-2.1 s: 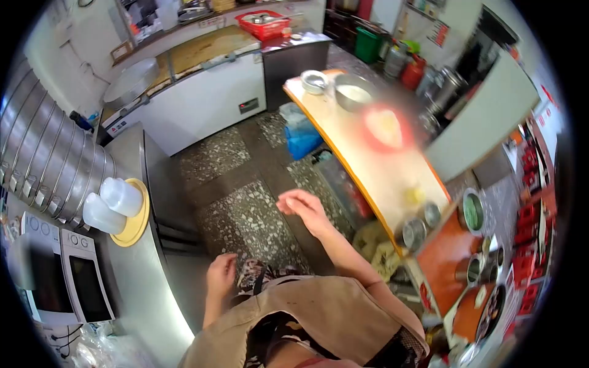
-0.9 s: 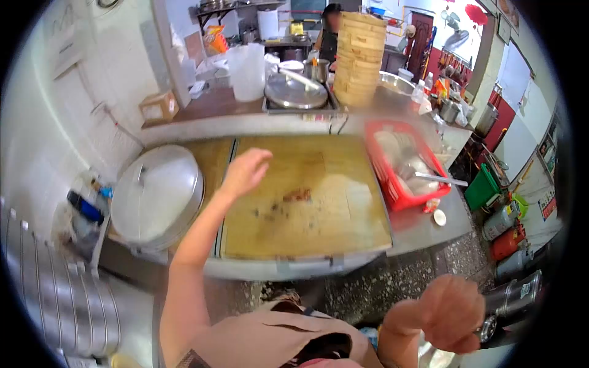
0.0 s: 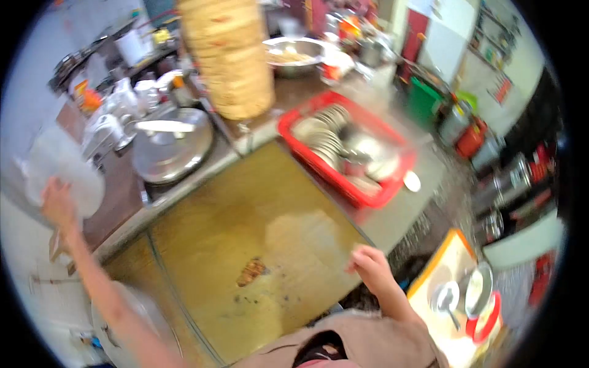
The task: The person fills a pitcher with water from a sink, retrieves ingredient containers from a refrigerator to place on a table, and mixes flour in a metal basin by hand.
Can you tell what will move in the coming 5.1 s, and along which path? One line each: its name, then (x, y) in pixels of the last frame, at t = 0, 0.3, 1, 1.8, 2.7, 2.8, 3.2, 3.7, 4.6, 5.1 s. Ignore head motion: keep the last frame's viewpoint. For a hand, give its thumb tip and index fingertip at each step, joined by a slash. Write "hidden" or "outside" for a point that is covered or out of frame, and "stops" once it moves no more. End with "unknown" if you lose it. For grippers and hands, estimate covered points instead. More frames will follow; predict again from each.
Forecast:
translucent plastic pitcher: (64, 173) (71, 186) (471, 103) (470, 82) (410, 41) (399, 38) (349, 21) (314, 9) outside outside
right hand: (356, 253)/(354, 263) (408, 207)/(408, 219) (495, 133)/(491, 134) (481, 77)/(481, 74) (418, 37)/(418, 37) (408, 34)/(408, 33) (353, 15)/(351, 14) (320, 6)/(318, 5) outside outside

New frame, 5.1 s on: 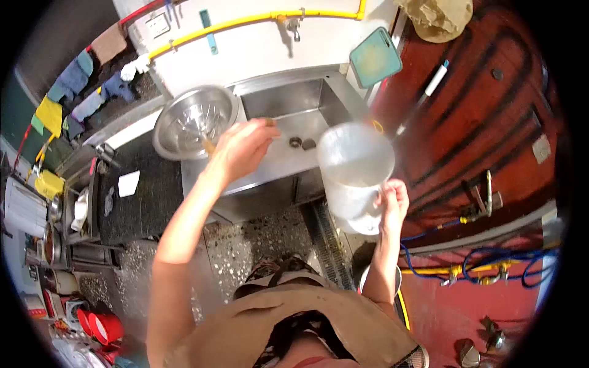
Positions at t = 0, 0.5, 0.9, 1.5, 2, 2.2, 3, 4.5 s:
translucent plastic pitcher: (356, 177) (300, 96) (292, 119) (297, 124) (297, 124) (297, 124) (297, 124) (289, 121)
metal sink faucet handle: (294, 25) (296, 23) (289, 25) (281, 29) (310, 24) (300, 17) stops
small metal tap handle: hidden hidden hidden (459, 266) (454, 283) stops
left hand: (267, 141)/(275, 132) (306, 27)/(304, 25) (310, 25)/(308, 24) (312, 26)/(309, 16) (400, 62)/(399, 47) (408, 65)/(411, 51) (343, 30)/(345, 17) (282, 134)/(281, 136)
right hand: (385, 186)/(385, 186) (307, 114)/(308, 113) (293, 135)/(296, 136) (436, 232)/(437, 232) (454, 284)/(453, 285) (458, 288)/(455, 289) (381, 284)/(377, 285) (349, 224)/(347, 228)

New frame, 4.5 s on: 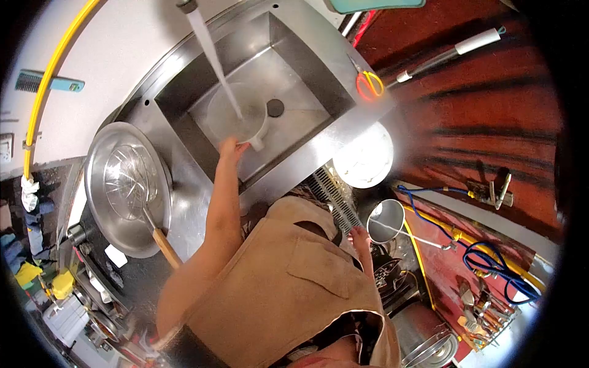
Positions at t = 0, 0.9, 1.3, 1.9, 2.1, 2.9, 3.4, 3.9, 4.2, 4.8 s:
round metal drain cover: (275, 108) (275, 108) (275, 108) (268, 92) (265, 62) stops
left hand: (237, 138)/(236, 135) (250, 130)/(250, 128) (290, 130)/(283, 130) (278, 89)/(275, 91) (285, 76)/(280, 75) (314, 150)/(314, 138) (346, 173)/(351, 168) outside outside outside
right hand: (352, 228)/(350, 230) (349, 225)/(348, 225) (344, 242)/(343, 244) (344, 232)/(343, 232) (344, 235)/(343, 236) (363, 223)/(361, 224) (358, 228)/(356, 230) (364, 232)/(362, 234) (376, 225)/(371, 229) (375, 242)/(374, 236)

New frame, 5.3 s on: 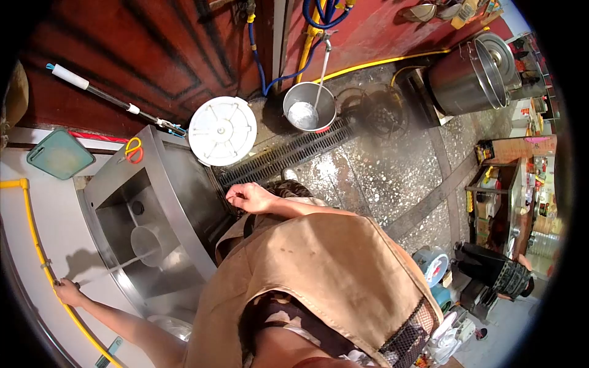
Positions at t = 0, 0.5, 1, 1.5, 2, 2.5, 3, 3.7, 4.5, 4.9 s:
right hand: (234, 201)/(230, 199) (233, 206)/(230, 204) (234, 201)/(231, 199) (234, 195)/(231, 195) (234, 190)/(231, 189) (235, 188)/(232, 187) (236, 187)/(233, 186) (235, 191)/(233, 189) (235, 207)/(231, 202) (234, 206)/(231, 201)

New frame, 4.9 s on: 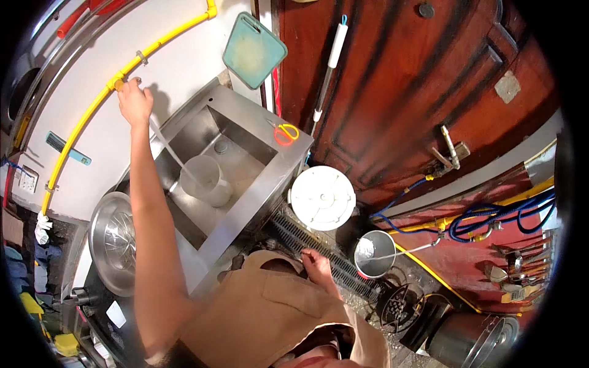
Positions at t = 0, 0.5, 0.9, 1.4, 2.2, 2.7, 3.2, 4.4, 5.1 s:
left hand: (144, 89)/(137, 80) (144, 91)/(138, 81) (144, 90)/(137, 80) (146, 90)/(138, 79) (144, 92)/(136, 77) (145, 93)/(137, 81) (146, 95)/(138, 81) (150, 112)/(138, 80) (148, 114)/(139, 80)
right hand: (304, 257)/(304, 251) (303, 256)/(303, 251) (302, 255)/(302, 249) (285, 243)/(285, 238) (223, 233)/(223, 232) (228, 229)/(226, 226) (237, 229)/(236, 226) (239, 232)/(238, 229) (241, 232)/(239, 230)

